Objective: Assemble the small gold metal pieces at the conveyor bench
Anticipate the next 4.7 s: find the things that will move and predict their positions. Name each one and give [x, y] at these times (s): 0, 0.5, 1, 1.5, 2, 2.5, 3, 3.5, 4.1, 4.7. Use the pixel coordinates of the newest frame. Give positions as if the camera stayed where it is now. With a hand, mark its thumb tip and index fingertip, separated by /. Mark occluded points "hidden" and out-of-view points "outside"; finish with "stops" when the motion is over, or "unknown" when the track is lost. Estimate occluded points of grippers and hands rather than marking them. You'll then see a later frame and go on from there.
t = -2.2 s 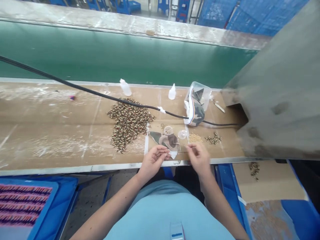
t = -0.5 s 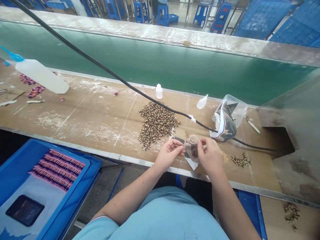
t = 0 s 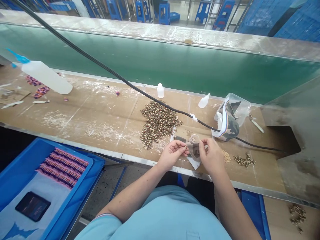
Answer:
small gold metal piece: [186, 146] [186, 147] [186, 147] [187, 148] [186, 148] [186, 147] [187, 147] [186, 148] [187, 149] [196, 159]
thin applicator stick: [195, 144] [196, 150] [194, 149] [201, 154] [197, 144] [198, 148] [195, 149] hidden hidden hidden
left hand: [188, 148]/[184, 147] [188, 149]/[184, 148] [188, 148]/[185, 148] [187, 149]/[184, 148] [187, 148]/[184, 148] [187, 148]/[184, 148] [188, 149]/[184, 148] [188, 149]/[185, 148] [189, 151]/[184, 149] [198, 160]/[193, 158]
right hand: [201, 141]/[200, 144] [204, 150]/[203, 154] [201, 150]/[200, 153] [205, 145]/[205, 147] [201, 141]/[200, 145] [205, 148]/[204, 151] [200, 150]/[200, 153] [204, 144]/[201, 146] [221, 162]/[218, 162] [228, 166]/[223, 166]

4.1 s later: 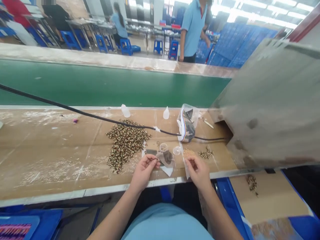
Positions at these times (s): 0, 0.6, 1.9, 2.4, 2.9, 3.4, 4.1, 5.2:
small gold metal piece: [157, 159] [166, 166] stops
left hand: [158, 160]/[155, 160] [167, 166]/[164, 166] [165, 164]/[162, 164] stops
right hand: [187, 161]/[186, 163] [194, 163]/[192, 165] [188, 161]/[188, 164] [193, 164]/[192, 166] [192, 165]/[190, 166] [192, 165]/[190, 166] [181, 165]/[180, 167] [171, 167]/[169, 168]

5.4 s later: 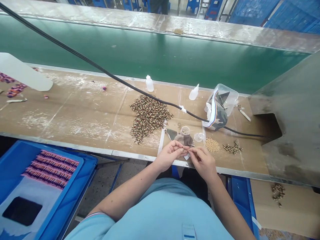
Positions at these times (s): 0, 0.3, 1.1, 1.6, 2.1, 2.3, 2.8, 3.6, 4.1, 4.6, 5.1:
small gold metal piece: [185, 149] [184, 148] [186, 151] [186, 152] [186, 152] [186, 152] [186, 152] [182, 147] [174, 143] stops
left hand: [186, 149]/[181, 148] [186, 150]/[181, 148] [187, 153]/[183, 151] [187, 152]/[183, 152] [188, 153]/[183, 151] [188, 153]/[183, 152] [188, 153]/[183, 152] [184, 149]/[179, 148] [176, 144]/[172, 143] stops
right hand: [190, 152]/[188, 151] [191, 153]/[187, 151] [191, 155]/[187, 153] [191, 154]/[189, 155] [190, 154]/[187, 155] [190, 156]/[186, 154] [192, 157]/[186, 153] [193, 153]/[192, 155] [186, 156]/[185, 157] [181, 155]/[181, 156] [181, 154]/[180, 155]

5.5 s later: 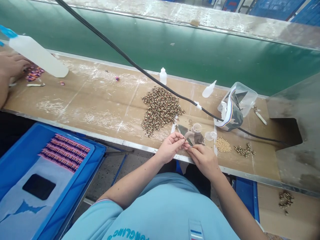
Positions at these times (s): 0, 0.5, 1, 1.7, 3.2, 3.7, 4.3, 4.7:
small gold metal piece: [185, 138] [189, 143] [191, 146] stops
left hand: [186, 140]/[182, 139] [191, 145]/[186, 144] [192, 148]/[188, 147] [193, 148]/[189, 147] stops
right hand: [189, 150]/[188, 151] [198, 147]/[197, 148] [197, 148]/[194, 148] [197, 149]/[193, 149] [195, 151]/[194, 151] [195, 151]/[193, 152] [196, 155]/[191, 150] [196, 154]/[192, 151]

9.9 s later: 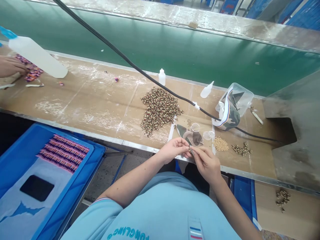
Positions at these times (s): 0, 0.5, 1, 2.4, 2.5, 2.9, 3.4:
small gold metal piece: [190, 147] [191, 147] [190, 156] [171, 140] [168, 140] [166, 147] [168, 141]
left hand: [193, 148]/[188, 146] [193, 149]/[188, 147] [194, 158]/[186, 154] [173, 140]/[169, 140] [170, 142]/[166, 141] [166, 149]/[162, 147] [168, 142]/[166, 141]
right hand: [195, 153]/[190, 148] [196, 154]/[193, 149] [194, 161]/[193, 156] [175, 159]/[176, 158] [175, 159]/[176, 158] [180, 162]/[179, 161] [186, 161]/[184, 161]

